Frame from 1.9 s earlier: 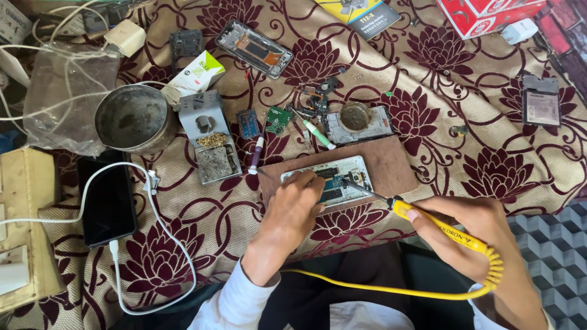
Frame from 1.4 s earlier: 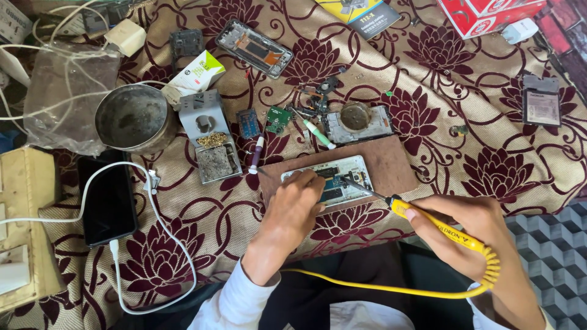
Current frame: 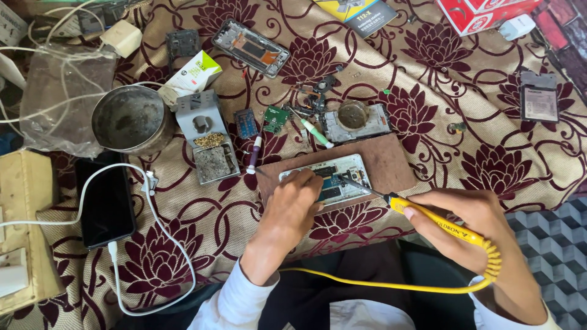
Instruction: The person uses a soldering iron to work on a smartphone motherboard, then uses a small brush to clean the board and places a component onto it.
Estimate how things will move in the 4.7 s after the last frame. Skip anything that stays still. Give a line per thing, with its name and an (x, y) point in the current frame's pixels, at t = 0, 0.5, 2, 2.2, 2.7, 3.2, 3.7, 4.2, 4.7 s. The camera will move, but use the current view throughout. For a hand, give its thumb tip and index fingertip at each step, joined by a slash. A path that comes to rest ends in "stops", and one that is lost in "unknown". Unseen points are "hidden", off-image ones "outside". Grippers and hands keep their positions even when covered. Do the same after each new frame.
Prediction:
yellow soldering iron: (422, 213) (424, 212) (422, 208) (426, 208) (427, 208) (425, 210) (425, 217) (411, 230) (402, 235)
right hand: (411, 214)/(408, 201) (413, 212)/(410, 200) (414, 210)/(410, 199) (414, 208)/(413, 196) (415, 206)/(412, 195) (415, 212)/(415, 202) (416, 216)/(414, 207) (402, 230)/(400, 218) (393, 239)/(392, 221)

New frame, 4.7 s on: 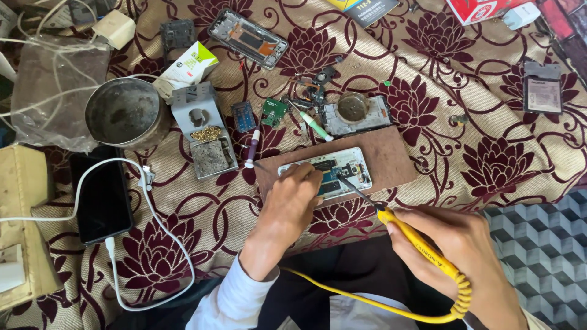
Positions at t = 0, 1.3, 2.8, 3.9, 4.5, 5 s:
yellow soldering iron: (405, 231) (407, 230) (399, 232) (399, 231) (403, 225) (400, 220)
right hand: (395, 235)/(394, 217) (400, 226)/(399, 215) (391, 230)/(391, 225) (391, 229)/(390, 221) (395, 220)/(401, 225) (391, 216)/(391, 208)

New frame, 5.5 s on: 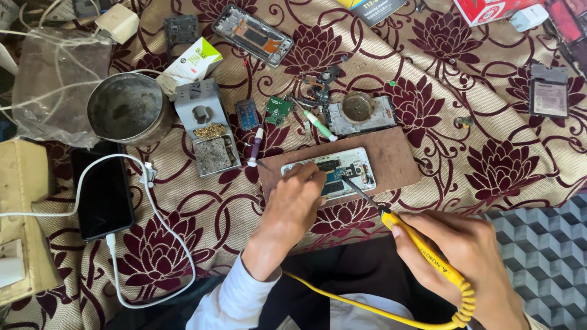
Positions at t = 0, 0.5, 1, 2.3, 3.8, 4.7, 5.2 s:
yellow soldering iron: (407, 235) (404, 234) (415, 228) (422, 218) (424, 215) stops
right hand: (400, 233)/(399, 216) (398, 230)/(397, 223) (407, 229)/(404, 215) (413, 212)/(422, 219) (417, 216)/(414, 208) (422, 214)/(422, 211) (414, 217)/(413, 202)

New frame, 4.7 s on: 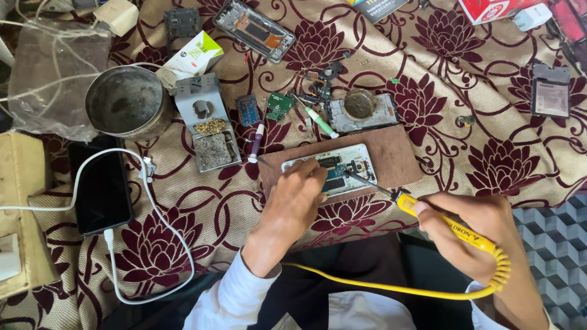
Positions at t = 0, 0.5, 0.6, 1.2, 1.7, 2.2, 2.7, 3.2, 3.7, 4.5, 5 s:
yellow soldering iron: (430, 214) (428, 215) (429, 214) (438, 211) (428, 218) (417, 228) (415, 227) (414, 227) (415, 225) (421, 220) (416, 227)
right hand: (424, 214)/(424, 211) (416, 217)/(414, 203) (418, 218)/(414, 200) (431, 212)/(426, 201) (419, 219)/(415, 207) (408, 234)/(403, 211) (411, 227)/(409, 217) (406, 231)/(404, 212) (409, 224)/(409, 217) (417, 218)/(421, 218) (406, 227)/(405, 208)

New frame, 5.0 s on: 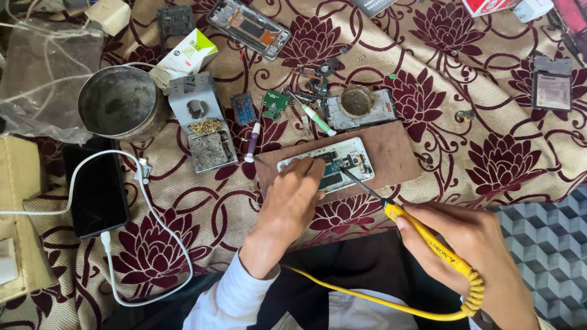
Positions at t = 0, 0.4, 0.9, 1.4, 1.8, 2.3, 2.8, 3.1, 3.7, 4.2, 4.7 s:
yellow soldering iron: (414, 226) (413, 227) (416, 222) (413, 225) (409, 228) (429, 213) (448, 199) (449, 188) (447, 176) stops
right hand: (403, 226)/(402, 208) (405, 229)/(402, 212) (410, 218)/(415, 221) (405, 224)/(405, 214) (400, 228)/(400, 214) (420, 211)/(422, 211) (436, 203)/(428, 187) (446, 188)/(435, 182) (447, 172)/(435, 183) (441, 181)/(433, 180) (442, 174)/(436, 184)

